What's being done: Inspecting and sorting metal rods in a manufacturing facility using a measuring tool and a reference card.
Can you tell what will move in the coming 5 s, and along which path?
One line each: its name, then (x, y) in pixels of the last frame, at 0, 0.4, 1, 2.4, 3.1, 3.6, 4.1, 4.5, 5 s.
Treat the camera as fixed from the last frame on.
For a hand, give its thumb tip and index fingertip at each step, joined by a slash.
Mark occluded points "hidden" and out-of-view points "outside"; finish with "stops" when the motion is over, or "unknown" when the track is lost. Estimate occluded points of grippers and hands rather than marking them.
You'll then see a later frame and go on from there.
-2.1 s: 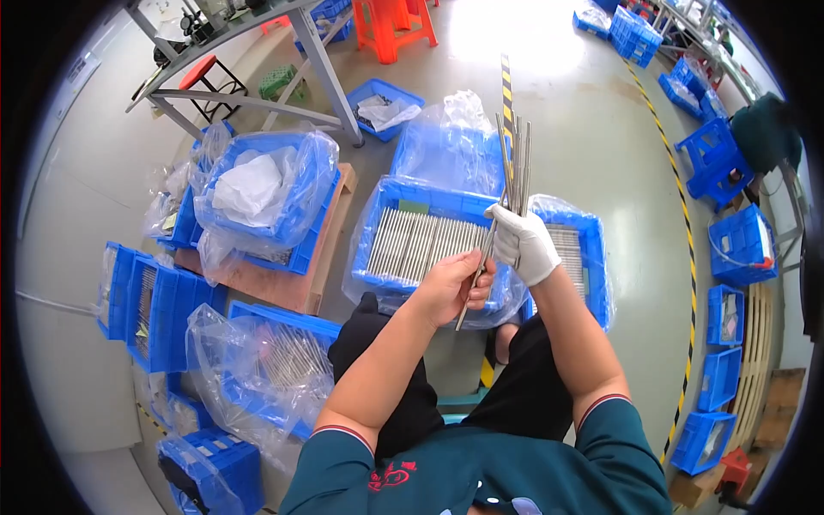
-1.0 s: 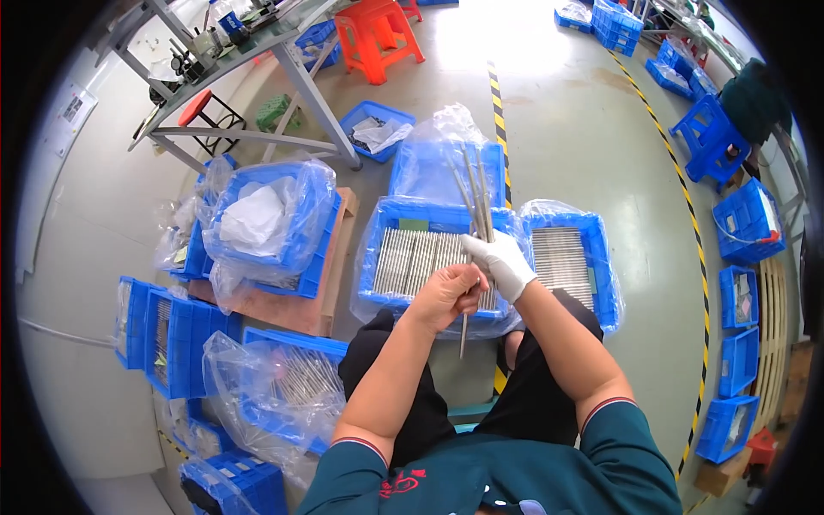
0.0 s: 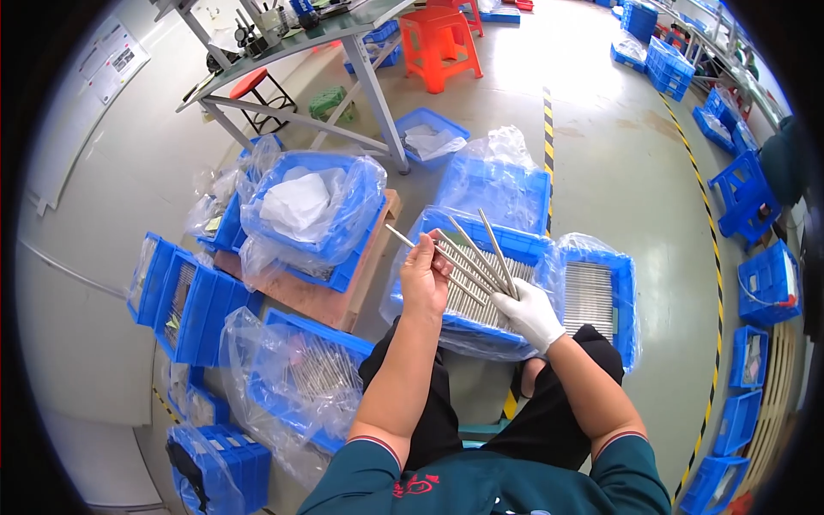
bunch of metal rods: (491, 264) (499, 254) (506, 250) (534, 244) (503, 264) (493, 261) (502, 254) (503, 249) (532, 221)
bunch of metal rods: (435, 264) (472, 279) (488, 296) (501, 316) (444, 275) (456, 276) (474, 287) (480, 292) (496, 316)
left hand: (423, 235)/(438, 233) (466, 248)/(476, 247) (494, 263)/(503, 269) (499, 281)/(515, 299) (424, 240)/(445, 243) (440, 242)/(461, 244) (467, 252)/(484, 256) (487, 263)/(499, 269) (509, 280)/(510, 304)
right hand: (498, 297)/(499, 301) (501, 286)/(500, 290) (501, 272)/(496, 273) (523, 258)/(522, 269) (510, 287)/(508, 305) (503, 289)/(504, 302) (500, 283)/(498, 294) (498, 274)/(495, 283) (526, 240)/(515, 254)

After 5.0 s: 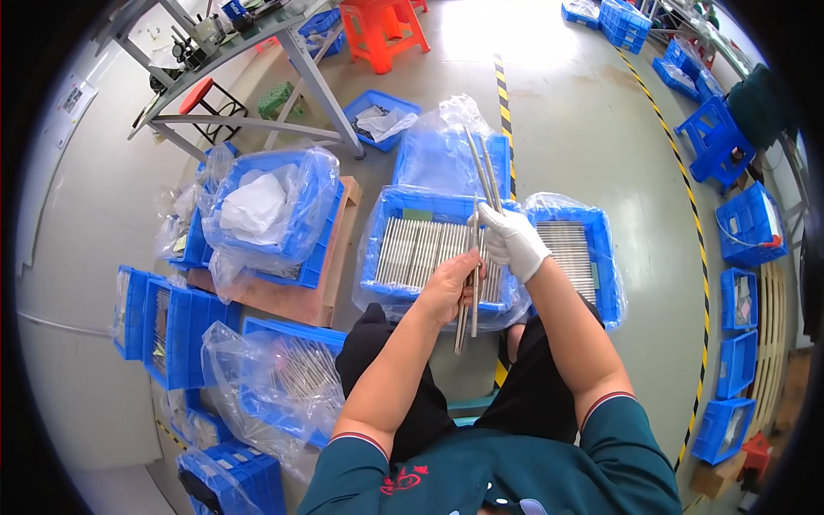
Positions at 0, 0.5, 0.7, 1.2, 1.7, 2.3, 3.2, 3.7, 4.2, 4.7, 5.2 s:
bunch of metal rods: (489, 187) (546, 180) (528, 202) (456, 211) (452, 246) (455, 227) (532, 194) (463, 223) (456, 227) (441, 246) (452, 240)
bunch of metal rods: (466, 290) (475, 311) (461, 293) (448, 280) (411, 259) (435, 266) (472, 310) (465, 287) (430, 270) (434, 269) (446, 269)
left hand: (474, 250)/(479, 275) (479, 261)/(483, 290) (454, 246)/(469, 273) (435, 237)/(455, 258) (379, 223)/(406, 226) (442, 230)/(458, 237) (479, 258)/(482, 286) (449, 241)/(464, 266) (410, 229)/(430, 243) (417, 230)/(439, 238) (440, 232)/(457, 242)
right hand: (485, 206)/(477, 223) (529, 175)/(528, 195) (523, 187)/(522, 208) (462, 230)/(467, 246) (469, 267)/(473, 276) (459, 257)/(454, 260) (520, 182)/(519, 199) (464, 237)/(469, 250) (467, 245)/(465, 246) (457, 260)/(450, 247) (456, 255)/(451, 230)

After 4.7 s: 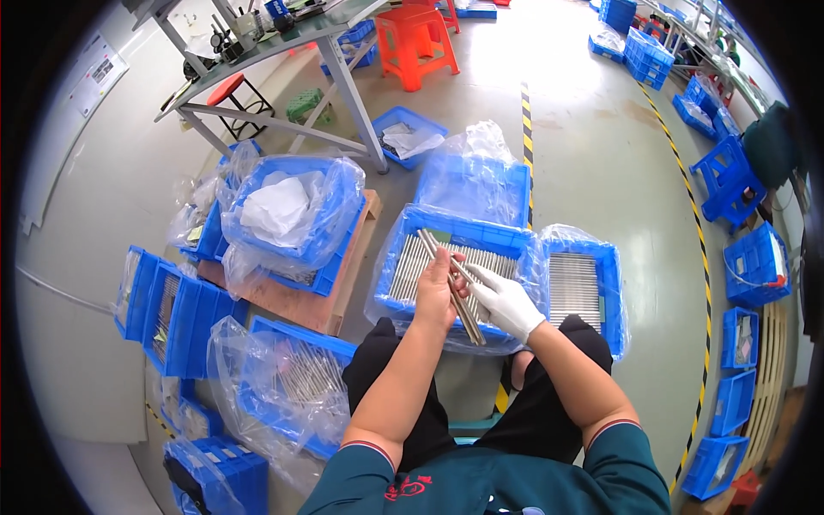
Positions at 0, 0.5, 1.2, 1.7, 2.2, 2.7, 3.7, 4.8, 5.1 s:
bunch of metal rods: (461, 268) (472, 263) (486, 256) (478, 259) (491, 276) (546, 248) (472, 254) (429, 272) (415, 277)
bunch of metal rods: (452, 290) (463, 291) (466, 294) (465, 294) (476, 312) (477, 332) hidden hidden hidden
left hand: (439, 250)/(459, 260) (461, 254)/(477, 266) (459, 249)/(481, 266) (482, 262)/(486, 270) (484, 267)/(495, 288) (486, 278)/(493, 302) (504, 292)/(504, 300) (462, 294)/(470, 305) (463, 296)/(472, 306)
right hand: (475, 283)/(469, 270) (475, 278)/(472, 253) (487, 249)/(469, 267) (498, 240)/(492, 281) (490, 243)/(490, 263) (560, 208)/(555, 228) (487, 219)/(480, 231) (412, 272)/(419, 278) (406, 277)/(411, 282)

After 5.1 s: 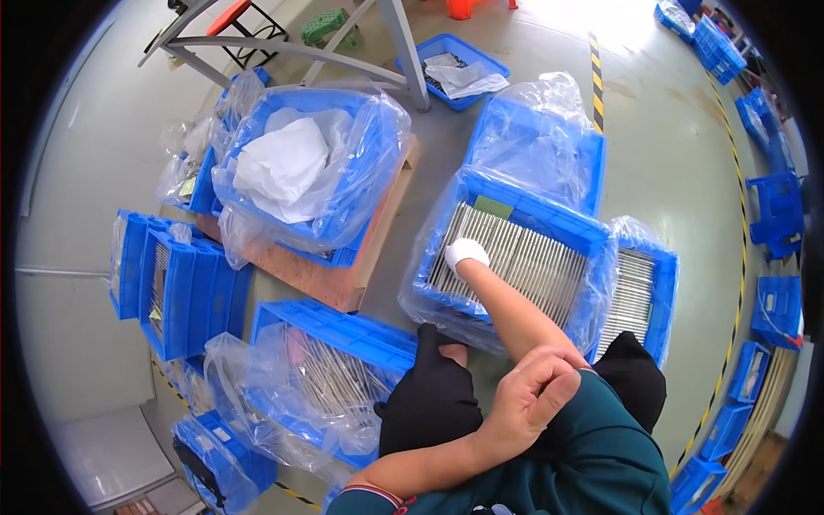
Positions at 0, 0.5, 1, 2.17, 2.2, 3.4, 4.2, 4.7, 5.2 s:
bunch of metal rods: hidden hidden (628, 330) (618, 329) (619, 329) (580, 294) (575, 288) (584, 282) (584, 278)
metal rod: hidden hidden hidden hidden hidden (534, 293) (535, 289) (541, 277) (551, 268)
small metal ring gauge: hidden hidden (581, 353) (583, 332) (582, 330) (488, 248) (509, 253) hidden hidden
left hand: (577, 382)/(576, 384) (565, 357)/(571, 373) (580, 341)/(581, 358) (583, 319)/(579, 339) (582, 318)/(579, 338) (458, 241)/(501, 245) (492, 252)/(523, 252) (534, 267)/(554, 267) (553, 282)/(567, 294)
right hand: (451, 249)/(455, 254) (452, 266)/(455, 265) (660, 305)/(658, 301) (625, 324)/(624, 326) (626, 326)/(625, 327) (579, 327)/(576, 325) (568, 325)/(562, 319) (572, 318)/(566, 316) (571, 304)/(564, 306)

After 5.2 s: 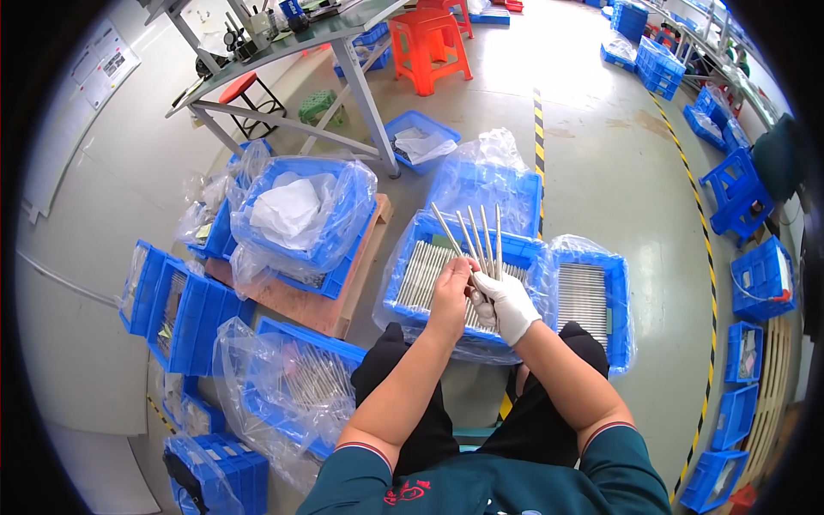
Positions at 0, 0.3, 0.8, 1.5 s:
bunch of metal rods: (480, 250) (517, 217) (563, 203) (485, 232)
metal rod: (458, 250) (472, 275) (516, 283) (466, 332)
left hand: (462, 259)/(476, 268) (471, 268)/(482, 283) (503, 297)/(506, 319) (495, 297)/(496, 305)
right hand: (478, 272)/(476, 278) (503, 241)/(506, 252) (545, 210)/(545, 230) (484, 257)/(490, 264)

